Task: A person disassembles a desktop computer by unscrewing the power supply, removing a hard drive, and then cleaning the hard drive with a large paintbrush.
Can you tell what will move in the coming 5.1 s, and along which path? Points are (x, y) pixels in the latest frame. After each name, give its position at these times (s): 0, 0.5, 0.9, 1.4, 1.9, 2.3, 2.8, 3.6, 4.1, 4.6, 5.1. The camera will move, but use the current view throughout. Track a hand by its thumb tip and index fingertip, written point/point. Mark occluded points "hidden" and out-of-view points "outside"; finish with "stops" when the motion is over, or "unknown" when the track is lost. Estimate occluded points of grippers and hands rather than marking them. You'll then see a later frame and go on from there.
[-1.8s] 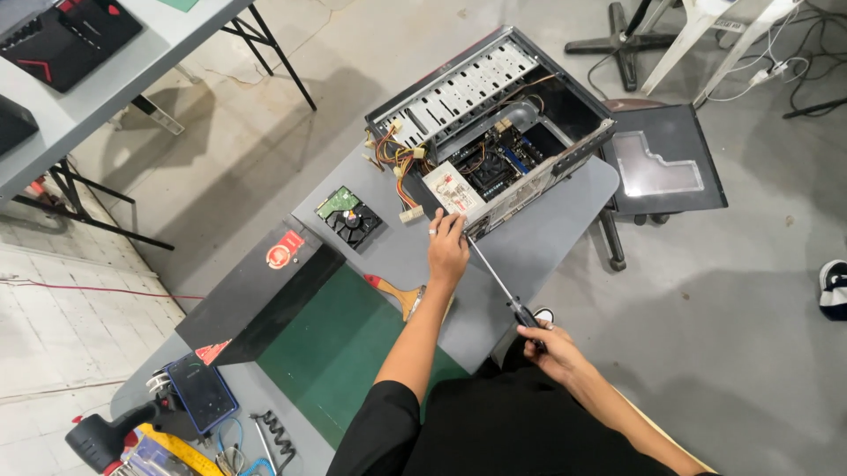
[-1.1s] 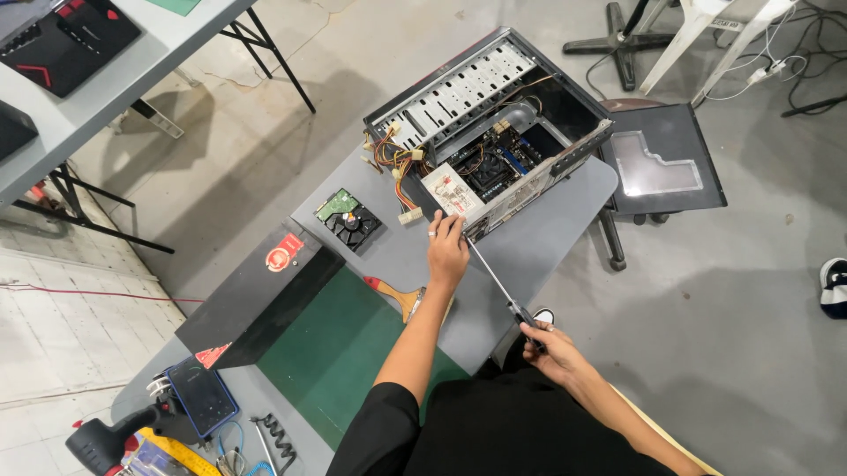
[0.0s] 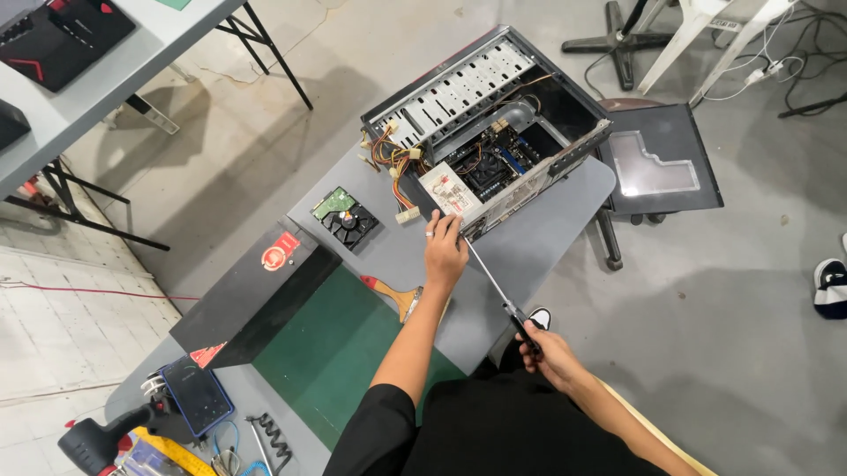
right hand: (527, 322)/(517, 339) (518, 333)/(535, 331) (533, 321)/(531, 336) (521, 328)/(534, 323) (513, 329)/(516, 334) (530, 321)/(524, 336) (523, 322)/(532, 329) (515, 322)/(516, 333) (513, 325)/(523, 321) (520, 314)/(520, 320) (530, 313)/(527, 318)

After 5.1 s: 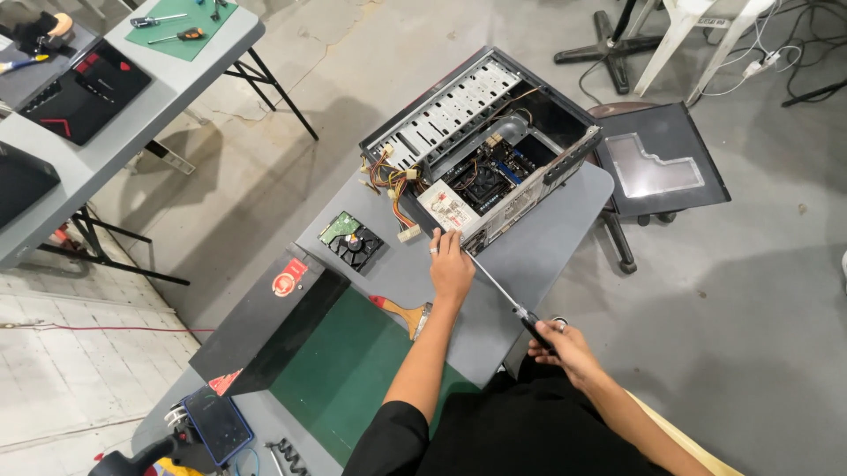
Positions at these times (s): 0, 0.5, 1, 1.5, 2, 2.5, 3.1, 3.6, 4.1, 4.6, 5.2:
long screwdriver with black handle: (513, 304) (513, 300) (514, 300) (511, 312) (519, 301) (507, 310) (506, 311) (510, 309) (514, 311) (514, 312) (546, 340)
left hand: (458, 251)/(459, 234) (457, 251)/(459, 235) (457, 253)/(459, 236) (456, 255)/(459, 235) (456, 258)/(459, 236) (456, 261)/(459, 235) (458, 263)/(458, 236) (459, 261)/(460, 235) (460, 260)/(460, 234) (462, 263)/(461, 237) (472, 312)/(469, 280)
right hand: (539, 321)/(538, 327) (531, 335)/(543, 322) (531, 341)/(551, 319) (534, 329)/(526, 338) (538, 333)/(553, 322) (523, 340)/(531, 335) (527, 335)/(526, 337) (534, 331)/(530, 340) (528, 335)/(525, 345) (525, 342)/(527, 339) (557, 375)/(562, 362)

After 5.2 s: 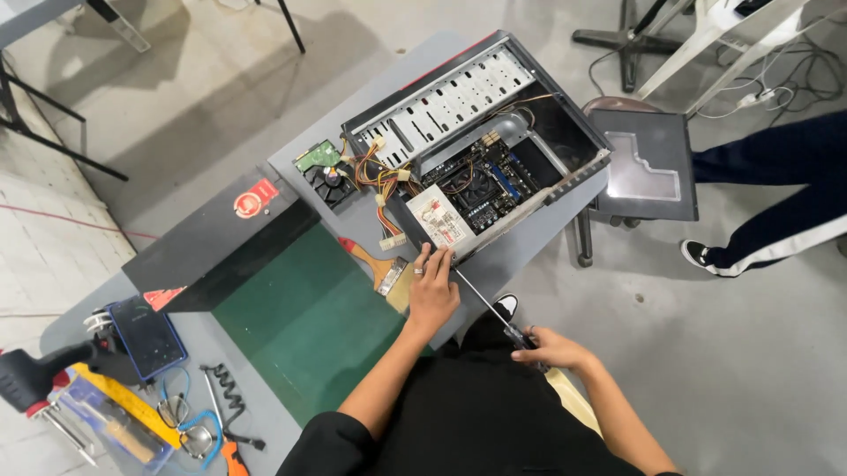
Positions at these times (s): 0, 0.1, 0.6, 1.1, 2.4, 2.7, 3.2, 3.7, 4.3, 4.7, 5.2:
long screwdriver with black handle: (503, 321) (499, 327) (541, 326) hidden (346, 328) stops
open desktop computer case: (476, 153) (476, 153) (476, 153) (476, 153) (484, 136) (482, 128) (470, 143) (470, 145) (520, 131) (527, 130) (539, 137)
left hand: (444, 283)/(450, 252) (444, 284)/(451, 253) (445, 276)/(450, 250) (508, 260)/(501, 232) (384, 223)/(349, 233) (430, 235)/(386, 234) (434, 224)/(395, 227) (430, 221)/(397, 219) (440, 214)/(405, 194) (421, 179)/(393, 154) (401, 175)/(371, 173)
right hand: (511, 359)/(516, 347) (500, 359)/(511, 353) (550, 357)/(559, 355) (477, 291)/(484, 285) (531, 195)/(519, 182) (534, 185)/(527, 174) (554, 200)/(554, 192) (477, 48)/(482, 33) (533, 63)/(540, 57) (571, 55)/(571, 59) (589, 87)/(594, 82)

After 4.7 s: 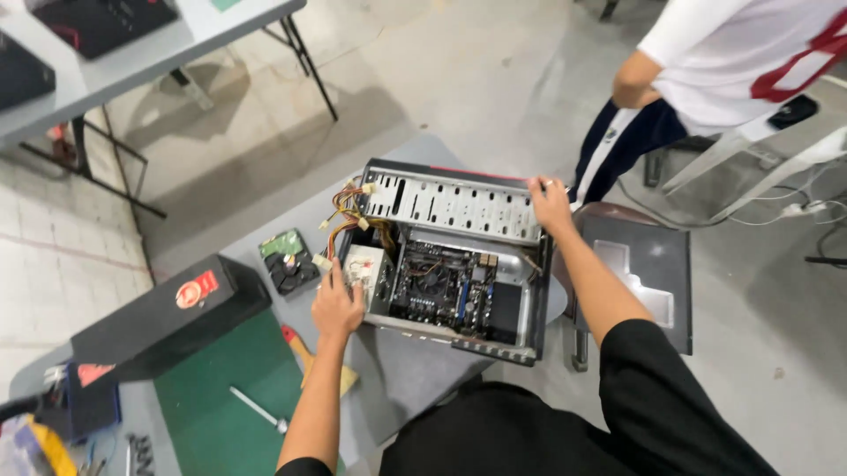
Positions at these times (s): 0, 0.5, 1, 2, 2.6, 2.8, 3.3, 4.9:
open desktop computer case: (450, 262) (448, 275) (453, 279) (429, 290) (414, 280) (411, 284) (413, 269) (431, 269)
left hand: (360, 284)/(337, 258) (337, 281)/(307, 276) (381, 301)/(345, 296) (353, 305)/(343, 308) (348, 320)/(340, 327) (350, 322)/(349, 328) (349, 316)/(343, 318) (305, 294)/(303, 296)
right hand: (531, 178)/(538, 179) (544, 213)/(555, 206) (554, 240)/(573, 228) (483, 294)/(523, 258) (478, 254)/(496, 230) (465, 250)/(488, 228) (479, 255)/(496, 233) (509, 238)/(520, 220)

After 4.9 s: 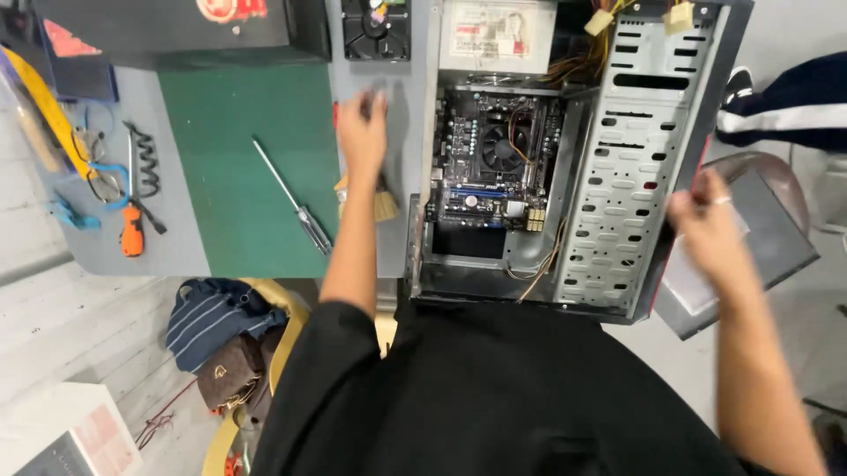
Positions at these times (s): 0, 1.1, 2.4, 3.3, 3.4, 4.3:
open desktop computer case: (562, 159) (562, 159) (550, 167) (531, 183) (539, 177) (541, 183)
hard drive with green circuit board: (376, 20) (376, 20) (376, 20) (369, 5) outside (356, 66)
left hand: (382, 104)/(376, 98) (380, 118)/(374, 103) (339, 162)/(341, 156) (400, 51)/(365, 21) (413, 39)/(365, 18) (385, 88)/(334, 61)
right hand: (684, 204)/(713, 178) (645, 397)/(645, 414) (584, 295)/(606, 283) (580, 296)/(608, 287) (578, 294)/(608, 286) (657, 253)/(669, 239)

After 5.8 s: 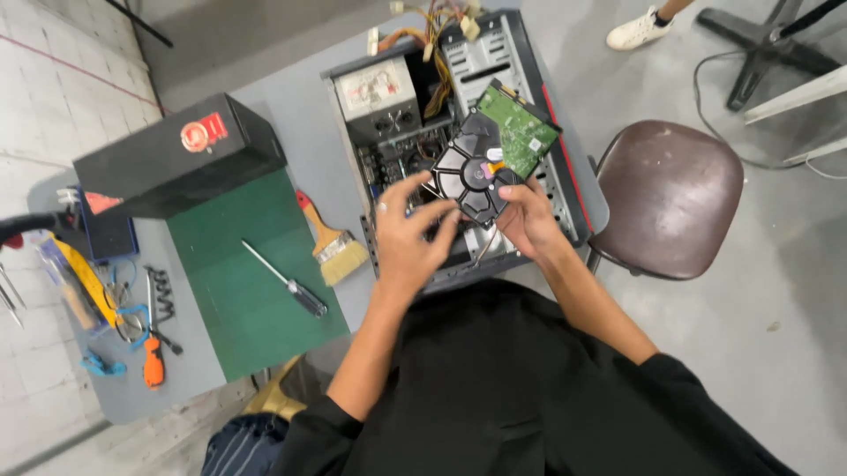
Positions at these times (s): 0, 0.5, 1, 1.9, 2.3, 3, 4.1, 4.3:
hard drive with green circuit board: (491, 153) (525, 158) (519, 177) (706, 59) (613, 120) (538, 139) (527, 108) (529, 107)
left hand: (453, 209)/(452, 204) (492, 194)/(490, 198) (488, 208)/(486, 211) (377, 196)/(371, 185) (387, 191)/(385, 188) (393, 165)/(385, 174) (402, 163)/(399, 164) (398, 161)/(397, 160)
right hand: (498, 188)/(499, 167) (520, 195)/(528, 171) (512, 199)/(520, 186) (644, 105)/(647, 82) (577, 160)/(581, 133) (549, 180)/(539, 155) (529, 144)/(537, 128) (530, 138)/(559, 109)

